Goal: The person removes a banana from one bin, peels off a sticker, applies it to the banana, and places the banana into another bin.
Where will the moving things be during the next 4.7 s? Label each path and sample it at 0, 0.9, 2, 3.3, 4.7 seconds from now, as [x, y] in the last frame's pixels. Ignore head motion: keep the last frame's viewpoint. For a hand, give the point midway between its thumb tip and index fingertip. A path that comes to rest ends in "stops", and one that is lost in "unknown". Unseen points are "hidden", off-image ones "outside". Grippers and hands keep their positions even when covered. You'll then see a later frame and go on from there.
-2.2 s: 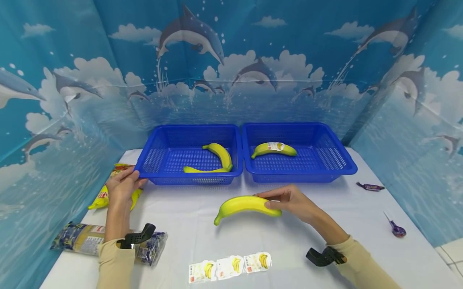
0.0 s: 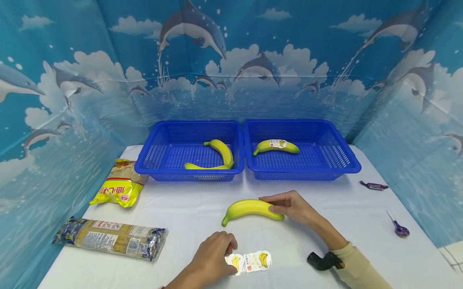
clear sticker backing strip: [242, 263] [242, 253] [250, 239] [251, 238] [253, 260]
white banana label sticker: [258, 260] [261, 250] [265, 231] [268, 228] [271, 221]
left hand: [243, 261] [249, 253] [261, 236] [260, 235] [260, 254]
right hand: [272, 204] [277, 199] [265, 230] [275, 232] [275, 216]

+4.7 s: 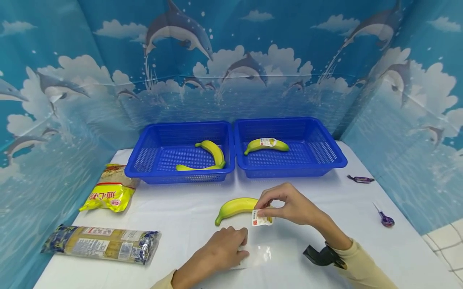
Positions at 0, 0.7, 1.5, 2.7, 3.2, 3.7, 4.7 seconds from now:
white banana label sticker: [262, 218] [256, 214] [247, 205] [244, 203] [244, 204] [244, 203] [247, 200]
left hand: [252, 250] [252, 213] [242, 205] [239, 203] [241, 203] [244, 203] [244, 206]
right hand: [265, 213] [258, 210] [259, 199] [255, 197] [252, 201] [252, 204] [261, 199]

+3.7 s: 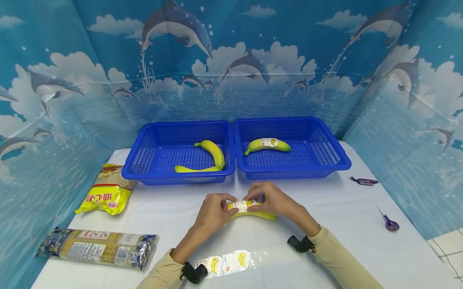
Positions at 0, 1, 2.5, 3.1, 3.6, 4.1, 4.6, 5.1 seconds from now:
yellow banana: [246, 209] [248, 205] [275, 150] [273, 135] [271, 137] [271, 146] [269, 150] [269, 149]
white banana label sticker: [244, 206] [248, 203] [273, 147] [272, 133] [270, 135] [270, 144] [268, 148] [268, 148]
left hand: [244, 206] [245, 209] [252, 184] [251, 172] stops
right hand: [253, 207] [261, 202] [297, 146] [293, 132] [291, 134] [291, 144] stops

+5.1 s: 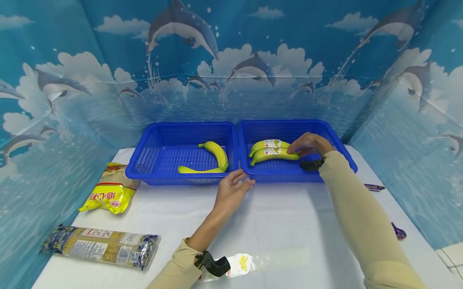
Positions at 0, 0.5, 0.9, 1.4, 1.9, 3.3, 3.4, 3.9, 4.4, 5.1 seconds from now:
left hand: [254, 174] [249, 176] [231, 174] [206, 171] [181, 163] [134, 163] [132, 164] [134, 167] stops
right hand: [296, 151] [296, 149] [297, 144] [294, 136] [282, 135] [233, 134] [229, 136] [218, 137] [216, 137] [215, 148]

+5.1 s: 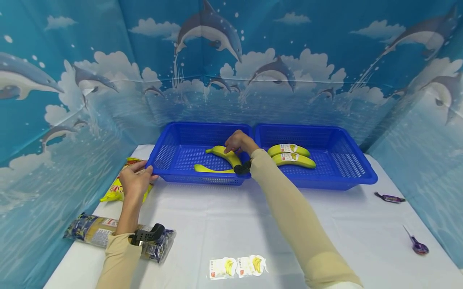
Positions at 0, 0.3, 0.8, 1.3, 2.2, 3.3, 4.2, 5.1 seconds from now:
yellow banana: [227, 154] [224, 155] [219, 157] [220, 151] [222, 141] [247, 158] [268, 192] [265, 207]
right hand: [232, 148] [231, 152] [232, 155] [228, 150] [234, 134] [262, 150] [284, 185] [278, 200]

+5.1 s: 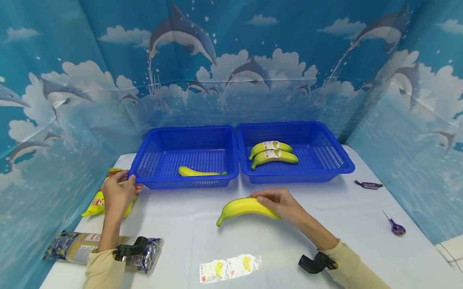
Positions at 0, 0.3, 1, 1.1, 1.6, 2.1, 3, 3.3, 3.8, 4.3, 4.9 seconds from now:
left hand: [137, 172] [136, 172] [143, 186] [147, 187] [192, 204] [236, 254] [237, 273] [238, 275] [237, 271] [244, 260] [249, 253]

